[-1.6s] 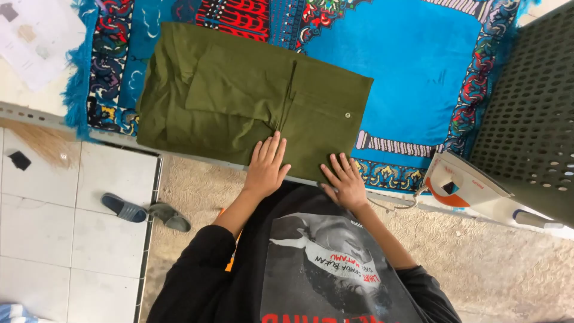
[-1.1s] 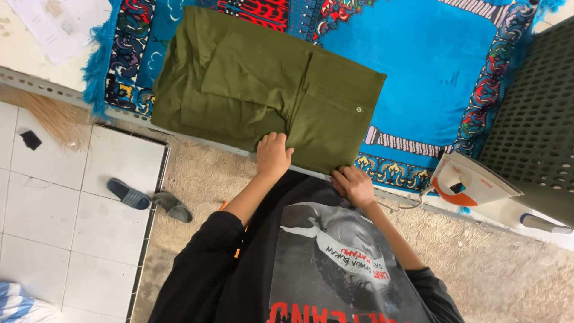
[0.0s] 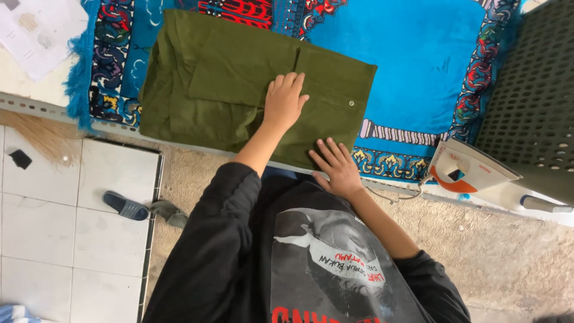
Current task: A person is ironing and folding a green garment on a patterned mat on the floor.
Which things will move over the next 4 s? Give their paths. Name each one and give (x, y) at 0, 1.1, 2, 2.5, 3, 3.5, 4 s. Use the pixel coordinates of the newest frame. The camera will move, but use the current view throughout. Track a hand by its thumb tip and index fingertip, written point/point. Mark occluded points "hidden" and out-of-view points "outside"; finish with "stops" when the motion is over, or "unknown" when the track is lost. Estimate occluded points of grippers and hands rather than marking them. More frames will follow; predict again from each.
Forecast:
olive green button-up shirt: (257, 92) (257, 92) (257, 92) (256, 89) (257, 89) (333, 111) (299, 95)
left hand: (306, 96)/(303, 77) (320, 126)/(310, 98) (325, 83)/(319, 54) (313, 116)/(312, 91) (317, 114)/(313, 89) (388, 128)/(391, 111) (275, 91)/(274, 86)
right hand: (311, 171)/(308, 151) (325, 134)/(341, 112) (369, 103)/(382, 95) (350, 106)/(357, 111) (367, 98)/(366, 95) (436, 115)/(436, 110) (269, 121)/(278, 103)

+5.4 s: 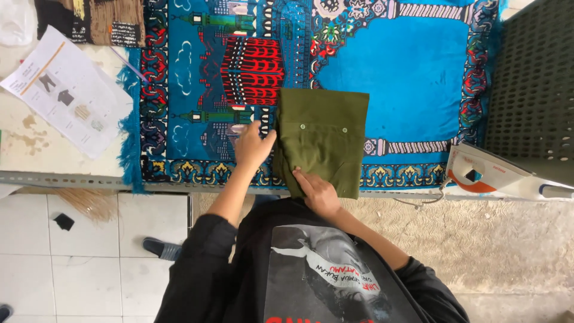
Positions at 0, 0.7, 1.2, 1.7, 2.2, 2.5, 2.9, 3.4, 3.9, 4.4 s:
olive green button-up shirt: (322, 142) (315, 155) (318, 127) (318, 127) (327, 140) stops
left hand: (275, 130)/(261, 123) (265, 130)/(272, 114) (257, 98)/(253, 94) (272, 146)/(261, 139) (284, 165)/(273, 162) (279, 177)/(269, 175) (281, 109)/(273, 95) (283, 98)/(279, 94) (278, 112)/(272, 94) (289, 130)/(282, 104)
right hand: (308, 192)/(295, 172) (360, 192)/(353, 179) (388, 117)/(397, 116) (345, 163)/(352, 164) (369, 171)/(375, 168) (367, 179)/(380, 172) (373, 179)/(372, 182) (374, 183)/(375, 183) (337, 186)/(345, 167) (340, 199)/(335, 183)

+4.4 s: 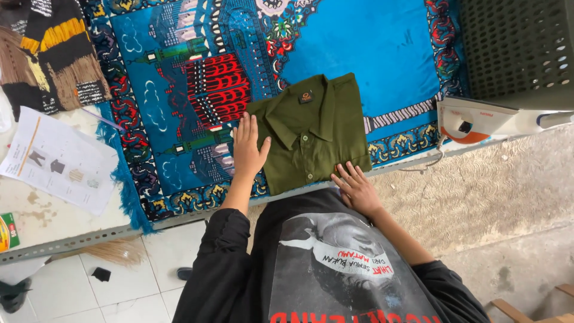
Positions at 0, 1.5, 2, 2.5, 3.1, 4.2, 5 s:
left hand: (269, 138)/(255, 115) (271, 144)/(290, 127) (275, 116)/(268, 113) (275, 110)/(260, 83) (252, 111)/(247, 109) (314, 152)/(302, 128) (268, 171)/(256, 156)
right hand: (339, 189)/(329, 175) (352, 155)/(352, 147) (295, 134)/(300, 132) (296, 140)/(298, 119) (310, 155)/(313, 132) (318, 140)/(330, 118) (380, 158)/(375, 146)

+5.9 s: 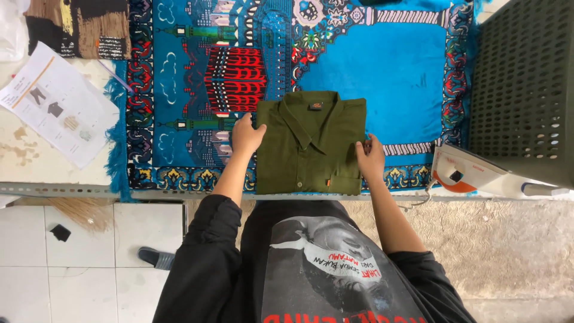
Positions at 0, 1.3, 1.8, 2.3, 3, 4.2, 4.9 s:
olive green button-up shirt: (310, 144) (351, 107) (275, 128) (272, 132) (321, 136) (264, 148) (263, 148)
left hand: (265, 127)/(251, 116) (299, 71)/(303, 50) (223, 99)/(221, 89) (231, 136)/(228, 133) (253, 143)/(230, 139) (193, 179)/(168, 180) (250, 160)/(242, 140)
right hand: (359, 143)/(369, 134) (361, 177)/(363, 160) (239, 195)/(245, 180) (249, 134)/(256, 130) (426, 132)/(428, 127) (343, 179)/(360, 175) (285, 155)/(307, 139)

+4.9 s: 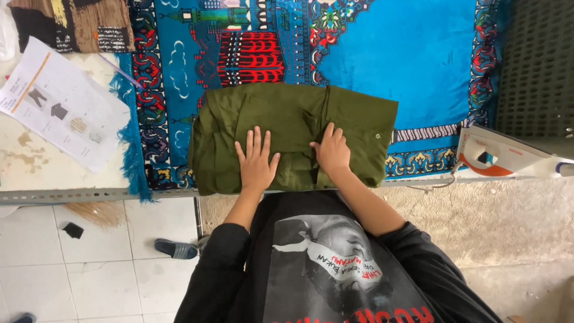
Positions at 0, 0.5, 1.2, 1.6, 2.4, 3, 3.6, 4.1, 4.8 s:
olive green button-up shirt: (291, 139) (315, 137) (321, 140) (327, 141) (321, 83) (314, 94) (310, 106) (313, 108) (315, 100)
left hand: (277, 152)/(268, 132) (278, 153)/(268, 132) (241, 93)/(240, 70) (233, 101)/(229, 96) (235, 94)/(219, 83) (201, 153)/(196, 155) (191, 163)/(178, 162) (253, 130)/(253, 106) (246, 35)/(243, 21)
right hand: (311, 143)/(333, 125) (442, 142)/(449, 135) (435, 116)/(432, 92) (447, 101)/(442, 99) (436, 87)/(443, 82) (436, 124)/(447, 118) (446, 151)/(451, 146) (407, 134)/(414, 117) (448, 43)/(454, 29)

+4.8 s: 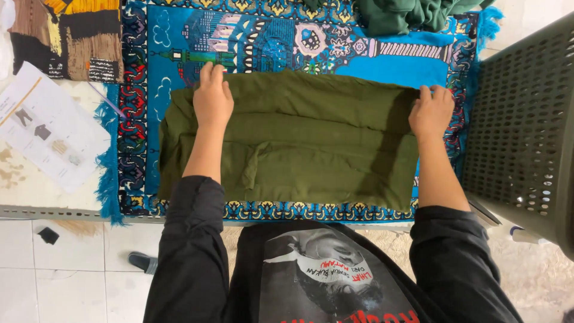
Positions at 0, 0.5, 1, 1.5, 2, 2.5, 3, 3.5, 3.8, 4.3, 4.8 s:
olive green button-up shirt: (289, 144) (294, 138) (295, 136) (295, 131) (295, 136) (292, 137) stops
left hand: (224, 82)/(222, 70) (215, 147)/(213, 131) (201, 132)/(200, 138) (194, 128)/(187, 117) (180, 193)/(163, 184) (148, 182)/(149, 182) (160, 182)/(158, 183) (156, 178)/(156, 180) (157, 178)/(155, 181) (155, 178)/(152, 174) (151, 177)/(151, 177)
right hand: (417, 102)/(422, 91) (391, 160)/(395, 152) (413, 150)/(415, 148) (415, 131)/(422, 122) (403, 188)/(415, 182) (427, 186)/(425, 188) (408, 180)/(412, 183) (411, 179)/(417, 173) (405, 176)/(415, 174) (414, 176)/(414, 175) (419, 176)/(416, 178)

